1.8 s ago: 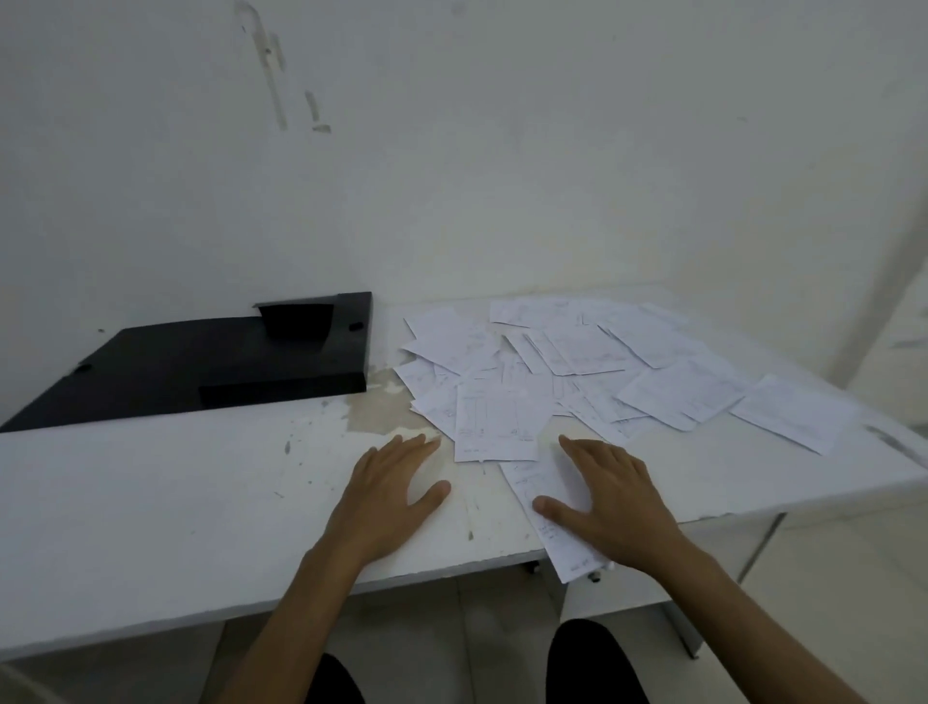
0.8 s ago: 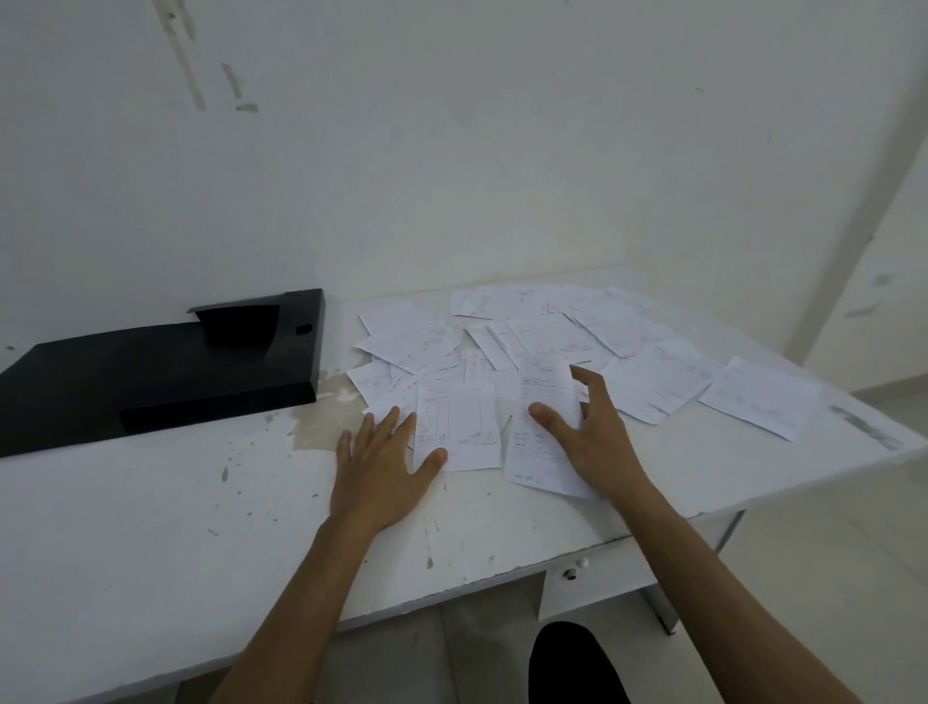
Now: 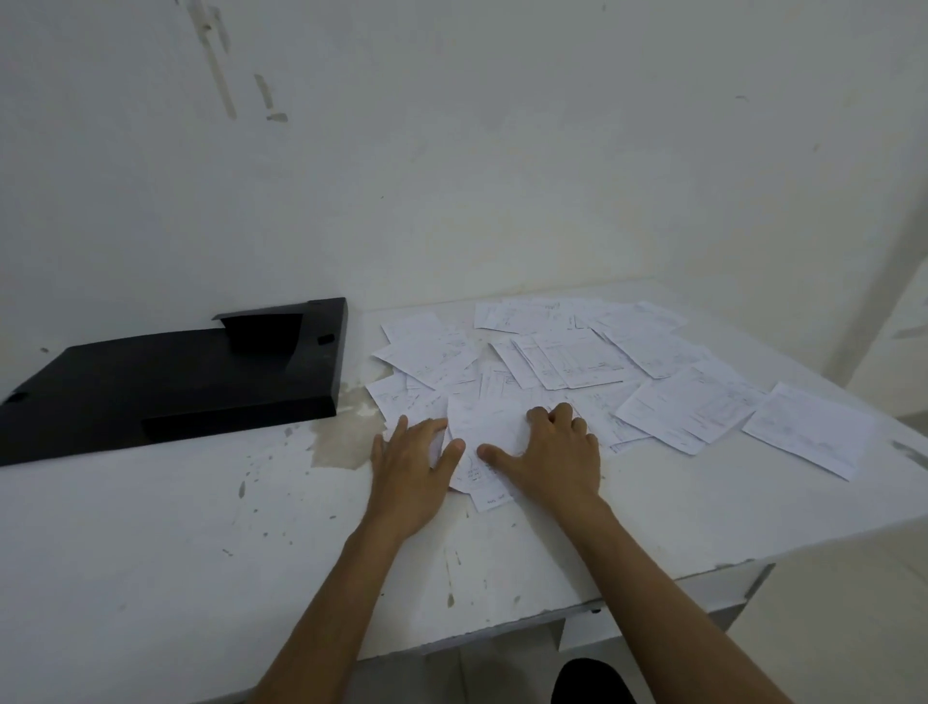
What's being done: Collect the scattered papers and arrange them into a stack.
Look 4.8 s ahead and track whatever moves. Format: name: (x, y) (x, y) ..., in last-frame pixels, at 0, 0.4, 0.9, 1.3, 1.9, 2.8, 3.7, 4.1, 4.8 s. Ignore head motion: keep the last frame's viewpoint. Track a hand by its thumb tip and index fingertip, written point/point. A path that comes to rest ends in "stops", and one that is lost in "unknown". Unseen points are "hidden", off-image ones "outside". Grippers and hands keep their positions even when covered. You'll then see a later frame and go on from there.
stack of white paper receipts: (490, 454) (474, 421) (358, 440) (332, 450) (361, 438) (508, 408) (478, 418) stops
small bunch of white receipts: hidden (537, 395) (463, 432) (462, 432) (482, 400) hidden hidden hidden hidden
overlapping white receipts: (690, 405) (690, 405) (690, 405) (690, 405) (690, 405) (690, 405) (617, 418) stops
left hand: (456, 436)/(446, 417) (441, 413)/(443, 397) (344, 416)/(340, 403) (320, 425)/(316, 419) (352, 415)/(353, 410) (501, 390)/(491, 382) (466, 398)/(450, 382) stops
right hand: (479, 444)/(532, 421) (491, 404)/(509, 412) (457, 429)/(497, 401) (465, 437)/(497, 415) (499, 395)/(501, 384) (596, 402)/(611, 396) (614, 418)/(609, 389) (599, 439)/(584, 384) (595, 400)/(609, 382)

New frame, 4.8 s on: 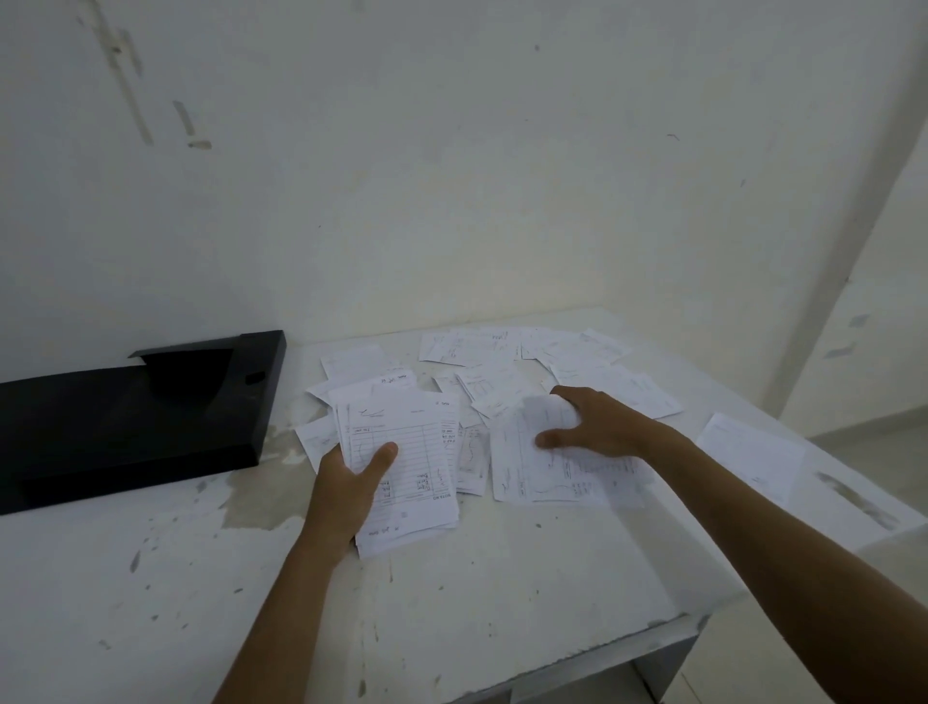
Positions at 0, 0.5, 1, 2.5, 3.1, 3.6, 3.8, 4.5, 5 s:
stack of white paper receipts: (402, 464) (395, 462) (457, 448) (436, 456) (465, 449) (479, 453) (475, 450) (495, 426) (466, 433)
overlapping white receipts: (558, 457) (567, 458) (501, 421) hidden hidden hidden hidden hidden hidden
white paper slip: hidden hidden (606, 469) (570, 463) (679, 462) (676, 461) (671, 443) (599, 419) hidden
white handwritten receipt: (751, 456) (751, 456) (751, 456) (751, 456) (741, 449) (726, 434) (714, 420) (571, 372) hidden
left hand: (391, 442)/(383, 429) (388, 437)/(377, 421) (448, 426)/(441, 412) (426, 438)/(419, 422) (458, 429)/(453, 416) (473, 432)/(468, 418) (472, 430)/(466, 415) (487, 394)/(487, 388) (459, 403)/(452, 392)
right hand: (532, 440)/(548, 419) (565, 432)/(583, 433) (511, 404)/(497, 413) (593, 463)/(606, 429) (714, 454)/(731, 436) (706, 450)/(744, 426) (694, 436)/(716, 417) (545, 374)/(536, 338) (526, 321)/(495, 327)

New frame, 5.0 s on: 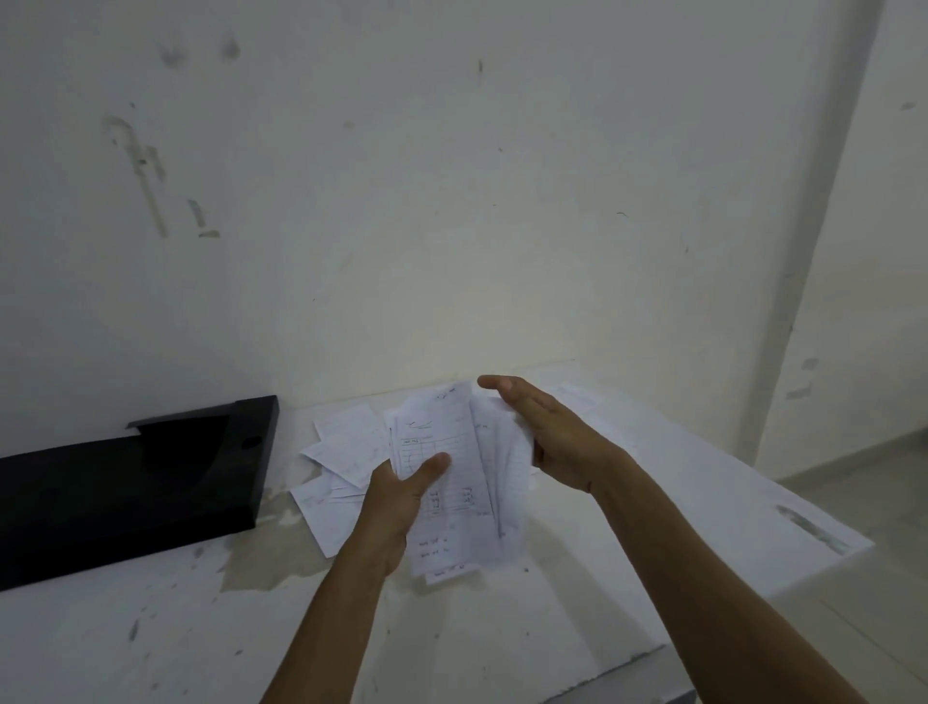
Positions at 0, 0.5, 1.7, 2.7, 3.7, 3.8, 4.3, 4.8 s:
stack of white paper receipts: (455, 482) (445, 485) (495, 453) (507, 454) (415, 470) (414, 475) (524, 456) (535, 460)
white receipt sheets: (349, 443) (349, 443) (354, 444) (371, 455) (374, 452) hidden hidden hidden
left hand: (448, 454)/(441, 445) (435, 449)/(417, 436) (360, 464)/(358, 467) (363, 466)/(320, 419) (391, 462)/(397, 448) (400, 462)/(406, 451) (409, 477)/(389, 467) (418, 498)/(391, 469)
right hand: (502, 378)/(477, 385) (445, 440)/(447, 418) (498, 446)/(504, 433) (510, 446)/(515, 433) (418, 452)/(430, 436) (413, 455)/(436, 439) (520, 444)/(534, 426) (534, 453)/(539, 439)

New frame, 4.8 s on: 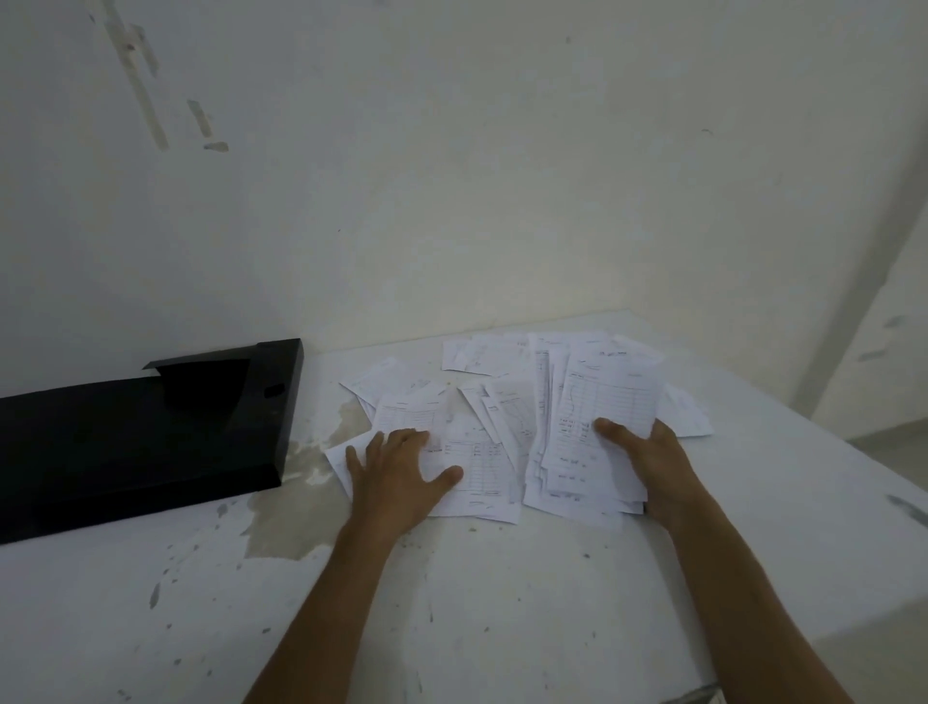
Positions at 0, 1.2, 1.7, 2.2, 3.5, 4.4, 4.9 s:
stack of white paper receipts: (594, 428) (584, 430) (589, 429) (588, 426) (516, 412) (419, 448) (415, 445)
bunch of printed receipts: (464, 472) (455, 475) (467, 467) (456, 450) (425, 471) hidden hidden
left hand: (458, 463)/(426, 428) (494, 475)/(441, 419) (490, 464)/(454, 420) (454, 435)/(420, 384) (427, 422)/(443, 421) (410, 422)/(414, 411) (404, 426)/(394, 406)
right hand: (595, 420)/(600, 404) (588, 419)/(592, 403) (592, 418)/(599, 403) (591, 418)/(596, 403) (524, 408)/(534, 388) (419, 421)/(429, 392) (543, 411)/(572, 400)

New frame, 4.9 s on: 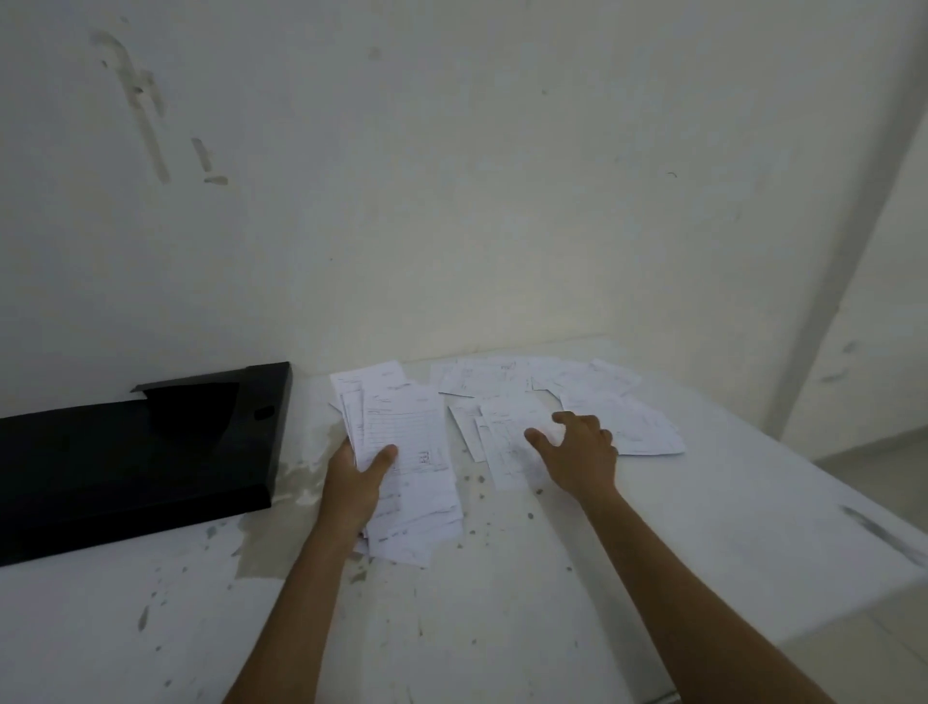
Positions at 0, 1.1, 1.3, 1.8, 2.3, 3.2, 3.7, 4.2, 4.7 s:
stack of white paper receipts: (405, 464) (396, 462) (397, 463) (397, 462) (398, 462) (401, 450) (431, 455) (448, 474) (440, 475)
white receipt with printed table: (519, 440) (503, 431) (505, 433) (501, 421) (501, 425) (493, 399) (479, 417) hidden hidden
several overlapping white receipts: (638, 427) (638, 427) (638, 427) (638, 427) (638, 427) (638, 427) (638, 427) (638, 427) (604, 436)
left hand: (394, 446)/(384, 427) (381, 443)/(374, 428) (384, 444)/(376, 429) (385, 445)/(377, 431) (385, 445)/(378, 429) (387, 430)/(386, 418) (418, 434)/(410, 415) (435, 448)/(427, 427) (429, 452)/(423, 431)
right hand: (527, 431)/(554, 420) (495, 422)/(543, 400) (504, 437)/(568, 407) (494, 442)/(541, 424) (500, 425)/(545, 411) (515, 401)/(509, 390) (485, 399)/(468, 398) (535, 415)/(523, 411) (576, 447)/(585, 406)

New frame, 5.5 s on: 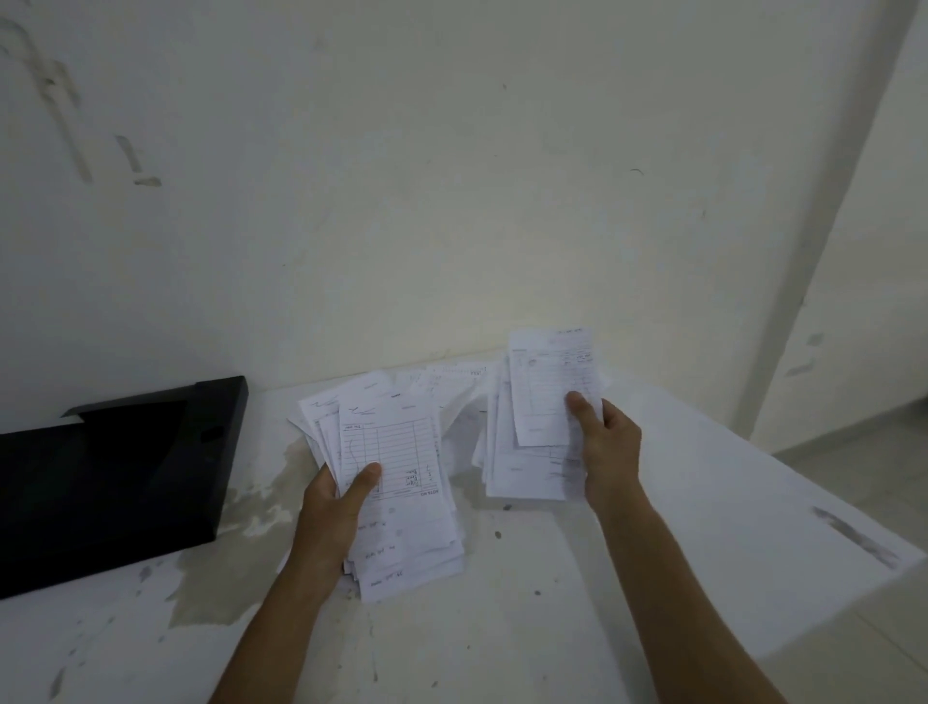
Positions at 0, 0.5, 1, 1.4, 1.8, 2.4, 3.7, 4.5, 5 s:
stack of white paper receipts: (393, 486) (400, 485) (406, 483) (330, 470) (334, 480) (357, 483) (370, 492) (338, 487) (340, 491)
several overlapping white receipts: (544, 417) (509, 434) (448, 451) hidden hidden hidden hidden hidden hidden
pair of white receipts: (493, 438) (493, 438) (493, 438) (493, 438) (454, 425) (493, 419) hidden hidden hidden
small white paper slip: hidden hidden hidden hidden hidden hidden (447, 439) (465, 437) (465, 417)
left hand: (380, 467)/(373, 447) (387, 463)/(382, 439) (387, 462)/(384, 436) (318, 458)/(314, 444) (320, 463)/(318, 448) (345, 464)/(347, 447) (357, 462)/(351, 447) (327, 464)/(323, 449) (329, 466)/(324, 454)
right hand: (570, 397)/(565, 408) (530, 414)/(528, 428) (464, 438)/(437, 448) (484, 416)/(510, 417) (468, 433)/(513, 422) (517, 426)/(522, 416) (452, 440)/(439, 436) (491, 435)/(500, 419) (475, 428)/(491, 434)

